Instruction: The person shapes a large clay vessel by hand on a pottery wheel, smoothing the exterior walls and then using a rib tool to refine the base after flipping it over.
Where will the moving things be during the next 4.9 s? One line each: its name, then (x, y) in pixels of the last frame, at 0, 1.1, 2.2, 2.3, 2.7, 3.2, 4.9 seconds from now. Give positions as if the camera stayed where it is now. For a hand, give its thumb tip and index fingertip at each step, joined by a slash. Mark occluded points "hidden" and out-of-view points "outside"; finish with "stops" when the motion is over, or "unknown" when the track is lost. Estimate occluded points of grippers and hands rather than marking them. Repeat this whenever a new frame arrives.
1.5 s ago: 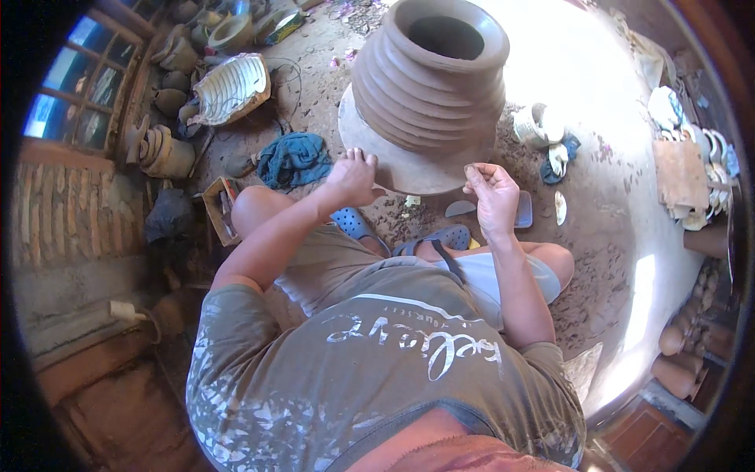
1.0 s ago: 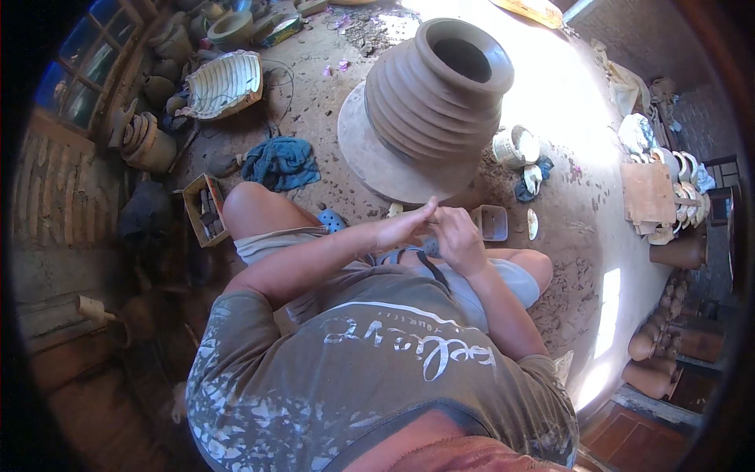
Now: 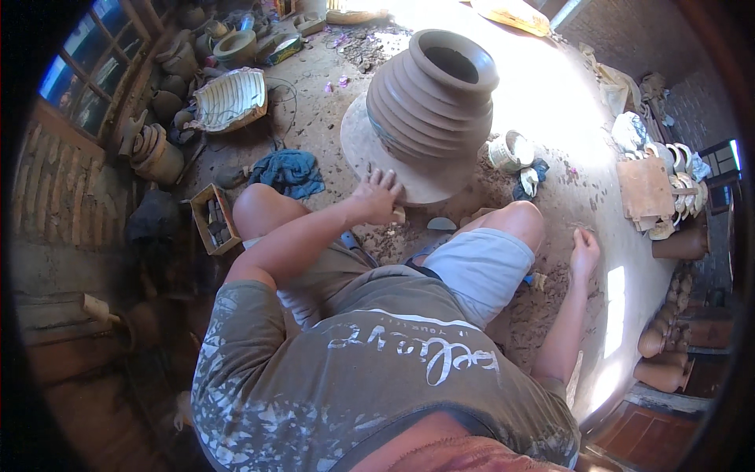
large ribbed clay pot: (431, 97) (435, 94) (500, 26) (480, 42) (528, 32) (437, 62) (370, 83)
round pottery wheel: (409, 147) (423, 136) stops
dark blue-green cord: (377, 130) hidden (427, 100) (421, 115) (496, 29) (389, 129) hidden
left hand: (404, 222)/(400, 186) (363, 77)/(386, 82) outside (352, 30)/(378, 18) outside (348, 38)/(367, 39) (287, 78)/(310, 77)
right hand: (576, 231)/(577, 230) (484, 102)/(463, 98) (553, 77)/(539, 59) (549, 98)/(529, 78) (598, 80)/(604, 70) (509, 87)/(487, 77) (429, 161)/(426, 136)

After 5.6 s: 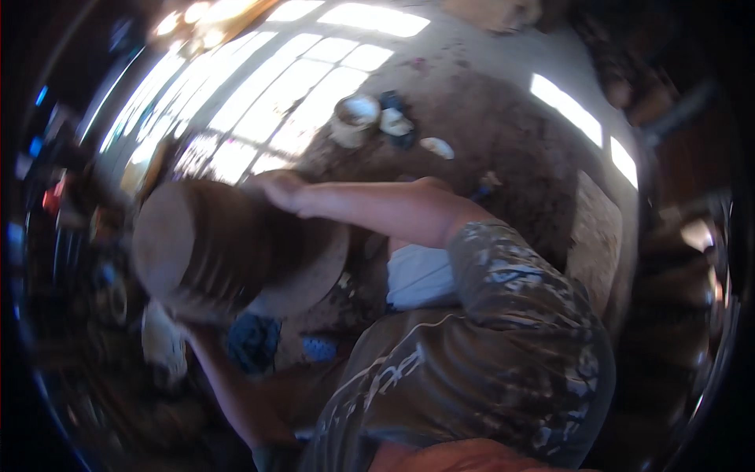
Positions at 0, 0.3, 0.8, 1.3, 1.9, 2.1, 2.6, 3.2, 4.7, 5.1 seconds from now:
large ribbed clay pot: (203, 250) (210, 235) (240, 210) (248, 208) (252, 194) (250, 200) (253, 193) (246, 208) (222, 263) (222, 263)
round pottery wheel: (283, 248) (283, 248) (283, 248) (283, 248) (283, 248) (283, 248) (285, 247) (279, 255) (267, 284) (267, 284)
dark blue-green cord: hidden (247, 294) (274, 244) (295, 231) (288, 223) (288, 228) (285, 231) (296, 232) (307, 284) (310, 295)
left hand: (160, 299)/(178, 269) (160, 278)/(172, 259) (169, 251)/(188, 229) (182, 246)/(202, 221) (186, 241)/(202, 218) (185, 244)/(203, 222) (261, 273)/(238, 269) (297, 301)/(261, 293) (279, 329)/(297, 326) (272, 349)/(284, 339)
right hand: (249, 180)/(251, 189) (247, 163)/(231, 184) (280, 139)/(263, 149) (298, 136)/(270, 156) (300, 128)/(284, 137) (294, 135)/(280, 145) (323, 160)/(323, 155) (311, 235)/(311, 225) (307, 344)/(305, 346) (312, 346)/(312, 348)

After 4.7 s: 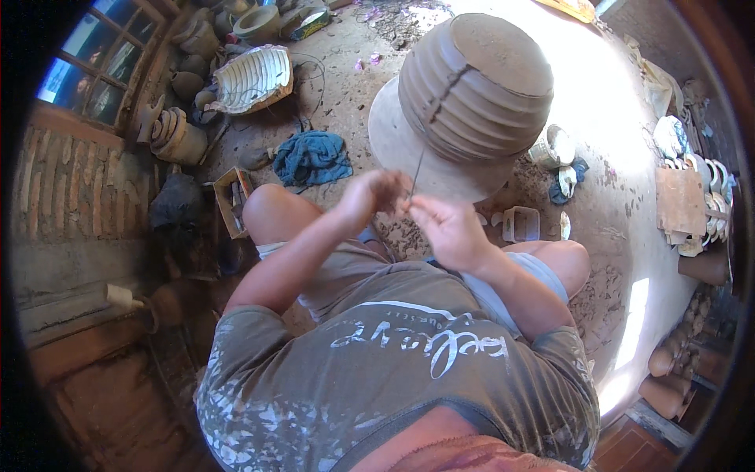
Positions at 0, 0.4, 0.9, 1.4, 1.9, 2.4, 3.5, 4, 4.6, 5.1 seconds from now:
dark blue-green cord: (415, 179) (414, 187) (396, 185) (426, 200) (377, 217) (477, 95) (481, 9) (518, 7) (357, 82) (316, 112)
left hand: (395, 176)/(407, 192) (404, 178)/(413, 186) (368, 196)/(379, 160) (394, 215)/(403, 223) (398, 164)/(418, 143) (344, 89)/(362, 113) unknown
right hand: (414, 211)/(406, 209) (427, 216)/(411, 217) (397, 210)/(389, 199) (421, 147)/(410, 149) (381, 206)/(372, 199) (540, 77)/(531, 50) outside unknown

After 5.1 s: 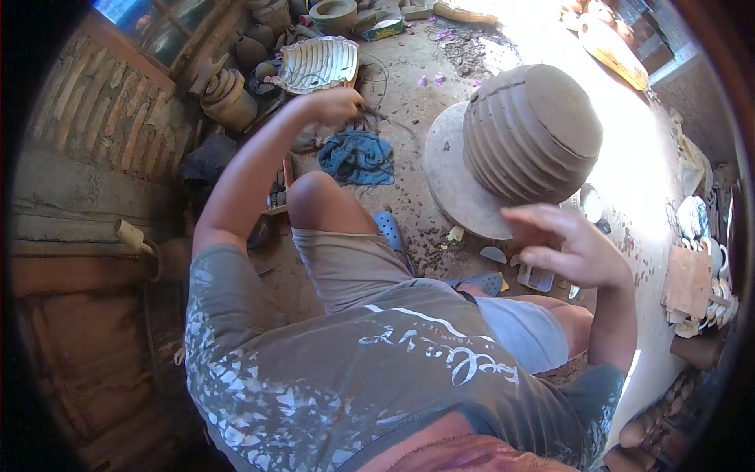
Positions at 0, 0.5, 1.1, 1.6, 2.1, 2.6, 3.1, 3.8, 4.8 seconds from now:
large ribbed clay pot: (531, 136) (531, 136) (541, 151) (515, 132) (592, 170) (605, 159) (568, 128) (545, 134) (548, 132)
round pottery wheel: (493, 172) (493, 172) (515, 185) (501, 184) (584, 205) (584, 188) (538, 159) (504, 152) (509, 151)
dark blue-green cord: (375, 116) (322, 68) stops
grey-blue half-moon rib tool: (493, 254) (493, 254) (510, 249) (521, 245) (524, 278) (526, 274) (620, 135) (522, 100) (530, 110)
left hand: (349, 115)/(359, 112) (310, 31)/outside (443, 213)/(436, 166) (392, 146)/(393, 124) (499, 160)/(447, 77) (470, 141)/(448, 77) (523, 152)/(487, 74) (539, 159)/(512, 70) (523, 166)/(511, 77)
right hand: (528, 257)/(508, 214) (524, 283)/(524, 278) (487, 257)/(484, 246) (526, 245)/(523, 241) (535, 272)/(535, 271) (529, 262)/(530, 263) (621, 130)/(617, 115) (541, 89)/(527, 84) (546, 106)/(535, 102)

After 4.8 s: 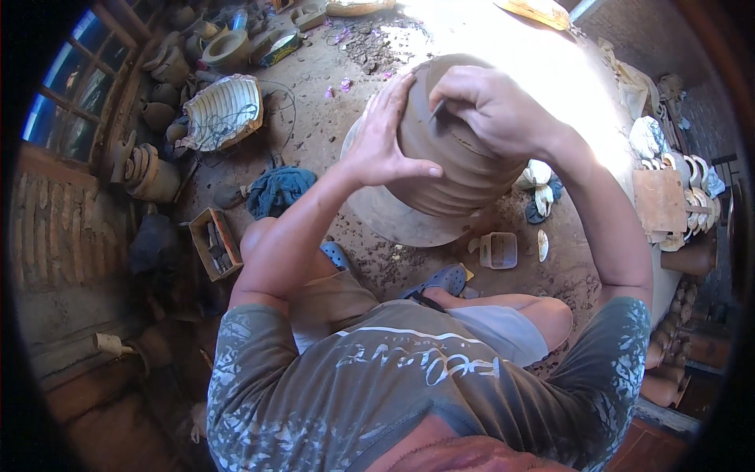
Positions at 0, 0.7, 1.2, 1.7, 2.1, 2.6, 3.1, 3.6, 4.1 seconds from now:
grey-blue half-moon rib tool: (436, 109) (445, 51) (482, 74) (448, 118) (471, 46) (461, 83) (431, 106) (453, 39) (487, 141)
left hand: (442, 176)/(406, 75) (470, 195)/(409, 97) (444, 179)/(397, 78) (432, 165)/(409, 71) (469, 187)/(407, 90) (447, 173)/(399, 76) (440, 173)/(404, 75) (470, 186)/(408, 92) (432, 158)/(403, 65)
right hand: (451, 103)/(436, 102) (457, 50)/(449, 40) (491, 84)/(478, 75) (464, 115)/(449, 114) (481, 51)/(474, 40) (465, 82)/(451, 76) (442, 104)/(434, 98) (464, 40)/(455, 31) (503, 133)/(489, 123)

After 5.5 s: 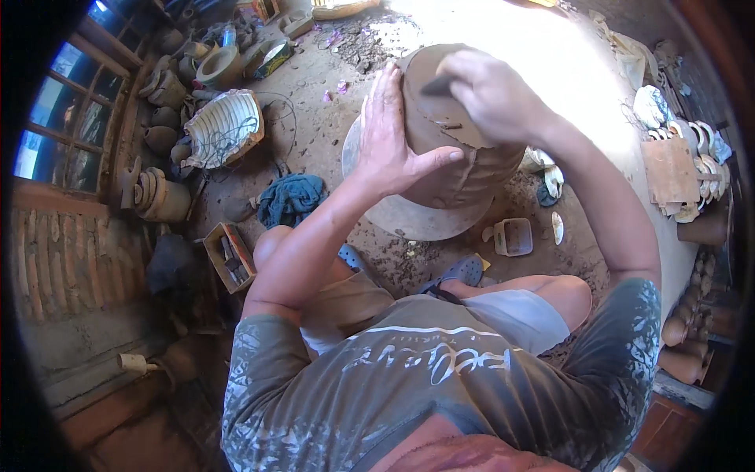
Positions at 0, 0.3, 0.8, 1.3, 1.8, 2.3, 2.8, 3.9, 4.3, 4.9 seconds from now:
round pottery wheel: (418, 175) (419, 174) (421, 174) (423, 176) (421, 176) (426, 175) (439, 178) (435, 186) (427, 182) (432, 188)
grey-blue half-moon rib tool: (438, 86) (459, 37) (482, 49) (494, 59) (410, 40) (447, 123) (552, 204) (466, 229) (488, 210) (509, 201)
left hand: (458, 159)/(392, 70) (450, 152)/(391, 65) (464, 157)/(394, 68) (457, 147)/(400, 60) (453, 170)/(384, 79) (406, 136)/(372, 52) (411, 169)/(349, 90) (427, 195)/(389, 130) (453, 231)/(420, 169) (429, 150)/(396, 82)
right hand: (454, 84)/(438, 75) (473, 41)/(466, 33) (492, 52)/(481, 41) (502, 69)/(488, 60) (421, 42)/(410, 35) (465, 114)/(452, 117) (564, 203)/(558, 198) (475, 220)/(476, 215) (489, 206)/(487, 196) (508, 198)/(507, 179)

